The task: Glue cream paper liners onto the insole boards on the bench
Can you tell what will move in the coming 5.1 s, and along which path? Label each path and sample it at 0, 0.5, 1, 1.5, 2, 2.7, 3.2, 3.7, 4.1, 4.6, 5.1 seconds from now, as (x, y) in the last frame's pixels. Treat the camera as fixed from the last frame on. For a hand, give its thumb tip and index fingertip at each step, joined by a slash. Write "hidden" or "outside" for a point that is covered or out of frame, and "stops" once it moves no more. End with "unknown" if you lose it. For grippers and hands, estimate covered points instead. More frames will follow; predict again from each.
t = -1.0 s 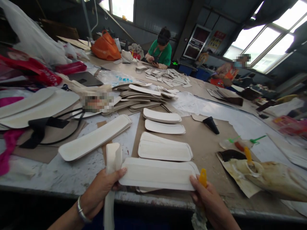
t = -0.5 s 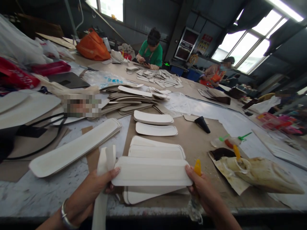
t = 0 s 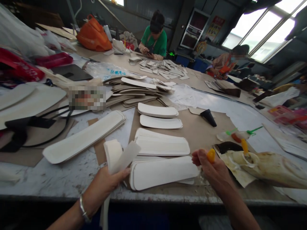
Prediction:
yellow-handled glue brush: (209, 158) (162, 175) (161, 176) (183, 177) (196, 182) (165, 188) (180, 183) (208, 183) (167, 175) (142, 188) (151, 185)
bundle of cream paper liners: (113, 167) (120, 170) (119, 168) (118, 170) (116, 173) (116, 172) (117, 171) (115, 171) (99, 181) (109, 192) (109, 195)
left hand: (131, 167)/(124, 173) (131, 175)/(127, 182) (132, 174)/(128, 181) (132, 176)/(127, 185) (131, 180)/(124, 189) (129, 178)/(124, 189) (130, 177)/(122, 192) (130, 177)/(122, 189) (118, 178)/(115, 189) (128, 196)/(132, 196) (129, 197)/(131, 200)
right hand: (198, 150)/(193, 157) (160, 168)/(159, 171) (155, 170)/(158, 171) (177, 172)/(179, 174) (191, 177)/(187, 176) (160, 182)/(159, 185) (173, 178)/(172, 180) (205, 178)/(204, 178) (152, 174)/(153, 180) (120, 189)/(129, 186) (136, 179)/(137, 187)

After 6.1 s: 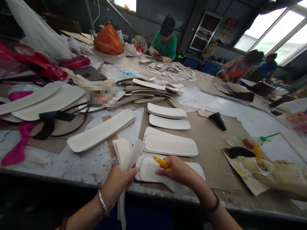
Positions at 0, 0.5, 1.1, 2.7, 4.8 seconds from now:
yellow-handled glue brush: (163, 164) (155, 161) (192, 170) (208, 174) (206, 156)
bundle of cream paper liners: (125, 165) (131, 160) (124, 161) (129, 159) (126, 138)
white insole board: (172, 172) (172, 172) (172, 172) (169, 173) (169, 145)
cream paper liner: (169, 180) (166, 178) (163, 171) (166, 172) (168, 145)
left hand: (142, 167)/(135, 175) (146, 165)/(138, 172) (140, 167)/(132, 171) (142, 168)/(135, 169) (145, 140)/(139, 143)
right hand: (157, 172)/(165, 176) (153, 170)/(157, 172) (188, 171)/(187, 175) (203, 171)/(204, 178) (205, 154)/(201, 145)

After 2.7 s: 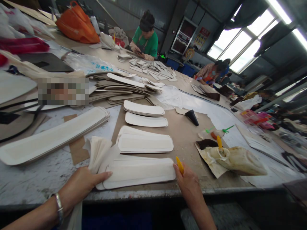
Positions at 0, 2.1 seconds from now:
yellow-handled glue brush: (180, 167) (178, 150)
bundle of cream paper liners: (96, 164) (90, 140)
white insole board: (140, 172) (143, 143)
cream paper liner: (140, 172) (143, 144)
left hand: (112, 172)/(104, 175) (114, 140)/(109, 144)
right hand: (176, 164)/(177, 171) (178, 149)/(174, 141)

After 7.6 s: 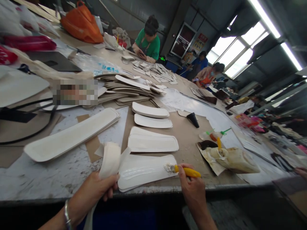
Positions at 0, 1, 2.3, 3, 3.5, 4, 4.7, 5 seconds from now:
yellow-handled glue brush: (183, 170) (171, 186) (174, 170) (136, 165) (167, 166) (173, 163) (184, 162) (182, 168)
bundle of cream paper liners: (108, 169) (102, 180) (99, 177) (109, 165) (112, 163) (115, 166) (115, 164) (113, 167)
cream paper liner: hidden (117, 167) (168, 184) (149, 171) stops
left hand: (121, 175)/(116, 190) (115, 177)/(118, 187) (118, 174)/(117, 177) (124, 170)/(117, 179) (126, 170)/(116, 186) (128, 170)/(120, 184) (126, 170)/(117, 189) (125, 170)/(116, 191)
right hand: (180, 167)/(179, 167) (166, 175)/(159, 187) (160, 171)/(163, 178) (135, 169)/(138, 173) (165, 168)/(165, 169) (172, 164)/(173, 167) (181, 163)/(181, 166) (182, 168)/(177, 163)

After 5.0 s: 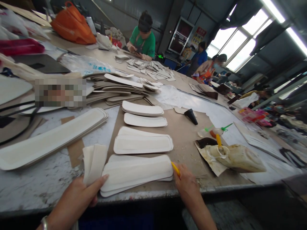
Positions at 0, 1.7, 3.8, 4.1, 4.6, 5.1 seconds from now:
yellow-handled glue brush: (176, 169) (175, 176) (175, 183) (174, 185) (179, 179) (179, 183)
bundle of cream paper liners: (93, 172) hidden (79, 169) (78, 170) (78, 175) (65, 191)
white insole board: (137, 174) (135, 179) (128, 170) (129, 171) (135, 176) (132, 184)
cream paper liner: (137, 173) (137, 177) (129, 171) (129, 171) (137, 176) (134, 184)
right hand: (176, 170)/(171, 164) (169, 170)/(168, 179) (165, 167)/(165, 177) (163, 169)/(165, 180) (168, 172)/(168, 186) (167, 176)/(166, 189)

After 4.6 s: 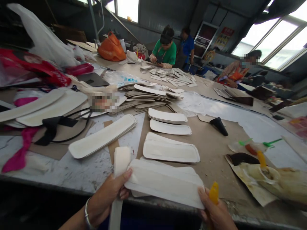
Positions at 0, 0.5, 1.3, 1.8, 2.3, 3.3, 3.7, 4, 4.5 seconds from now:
yellow-handled glue brush: (213, 198) (213, 203) (211, 199) (209, 162) (198, 150) (173, 187) (200, 190) (208, 192) (187, 204)
bundle of cream paper liners: (121, 172) (113, 184) (118, 169) (134, 140) (128, 141) (124, 174) (123, 175) (124, 174) (113, 180)
white insole board: (165, 183) (163, 191) (161, 183) (167, 150) stops
cream paper liner: (165, 183) (163, 191) (161, 183) (167, 150) stops
left hand: (135, 169)/(129, 181) (124, 162)/(126, 174) (134, 164)/(134, 167) (149, 138)/(141, 147) (144, 146)/(136, 152) (134, 184)/(127, 196) (135, 185)/(124, 205) (134, 185)/(122, 209) (127, 181)/(126, 192)
right hand: (199, 186)/(198, 202) (198, 191)/(196, 205) (196, 187)/(197, 206) (198, 148)/(200, 159) (197, 149)/(197, 154) (163, 181)/(166, 182) (194, 185)/(196, 186) (200, 186)/(199, 186) (176, 191)/(168, 199)

